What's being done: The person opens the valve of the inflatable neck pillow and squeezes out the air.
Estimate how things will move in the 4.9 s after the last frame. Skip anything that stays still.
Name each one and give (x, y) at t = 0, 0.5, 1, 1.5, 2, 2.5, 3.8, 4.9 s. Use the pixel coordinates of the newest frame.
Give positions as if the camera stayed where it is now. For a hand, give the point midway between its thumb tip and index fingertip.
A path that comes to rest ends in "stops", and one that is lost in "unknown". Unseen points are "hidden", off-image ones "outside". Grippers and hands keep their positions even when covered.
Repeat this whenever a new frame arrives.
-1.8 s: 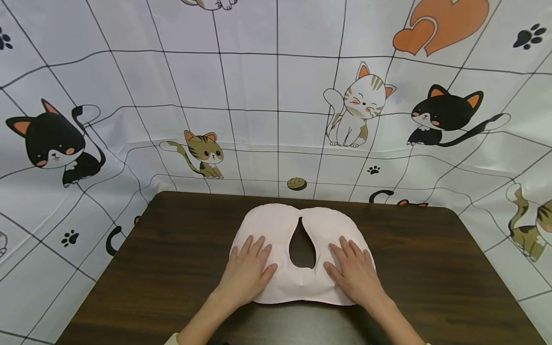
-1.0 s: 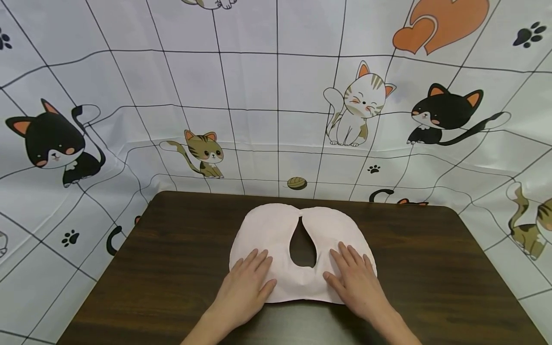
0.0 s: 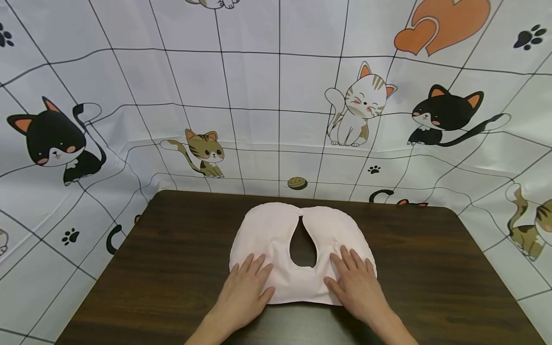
left hand: (270, 276) (281, 282) (294, 290) (292, 296) (292, 297) (284, 243) unknown
right hand: (325, 266) (321, 270) (309, 287) (308, 292) (307, 296) (306, 256) (310, 221) (314, 223)

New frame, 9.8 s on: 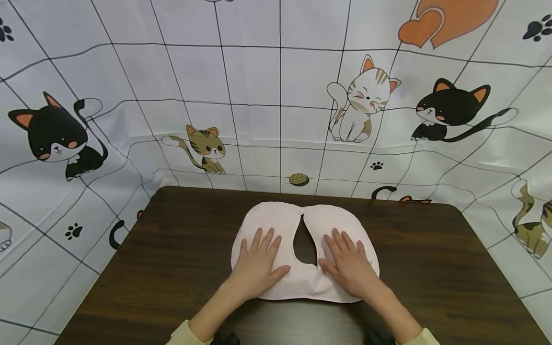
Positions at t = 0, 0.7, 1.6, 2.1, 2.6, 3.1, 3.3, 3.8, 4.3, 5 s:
right hand: (319, 247) (319, 251) (320, 259) (320, 263) (321, 265) (316, 265) (312, 272) (302, 287) (301, 290) (306, 234)

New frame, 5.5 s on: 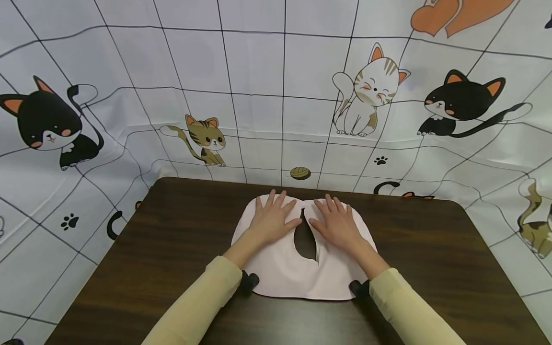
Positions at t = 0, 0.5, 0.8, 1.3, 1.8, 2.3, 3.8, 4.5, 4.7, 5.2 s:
left hand: (294, 209) (292, 210) (290, 211) (287, 212) (285, 213) (283, 224) (284, 233) (283, 242) stops
right hand: (309, 211) (308, 215) (308, 217) (310, 217) (315, 223) (316, 230) (317, 237) (320, 241) stops

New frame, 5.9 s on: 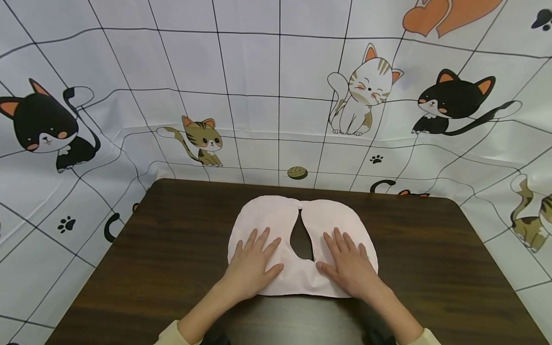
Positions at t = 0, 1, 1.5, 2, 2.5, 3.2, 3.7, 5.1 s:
left hand: (278, 251) (278, 260) (277, 260) (284, 270) (297, 288) (297, 293) (288, 261) (284, 215)
right hand: (318, 247) (319, 255) (319, 256) (313, 265) (298, 283) (295, 289) (305, 250) (310, 213)

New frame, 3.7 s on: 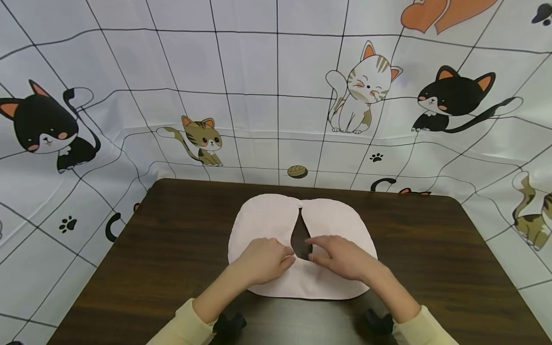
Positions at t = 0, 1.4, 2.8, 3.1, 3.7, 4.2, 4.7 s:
left hand: (288, 260) (284, 214) (281, 226) (280, 228) (279, 227) (281, 242) (278, 254)
right hand: (305, 249) (310, 212) (318, 233) (318, 235) (318, 234) (323, 241) (322, 252)

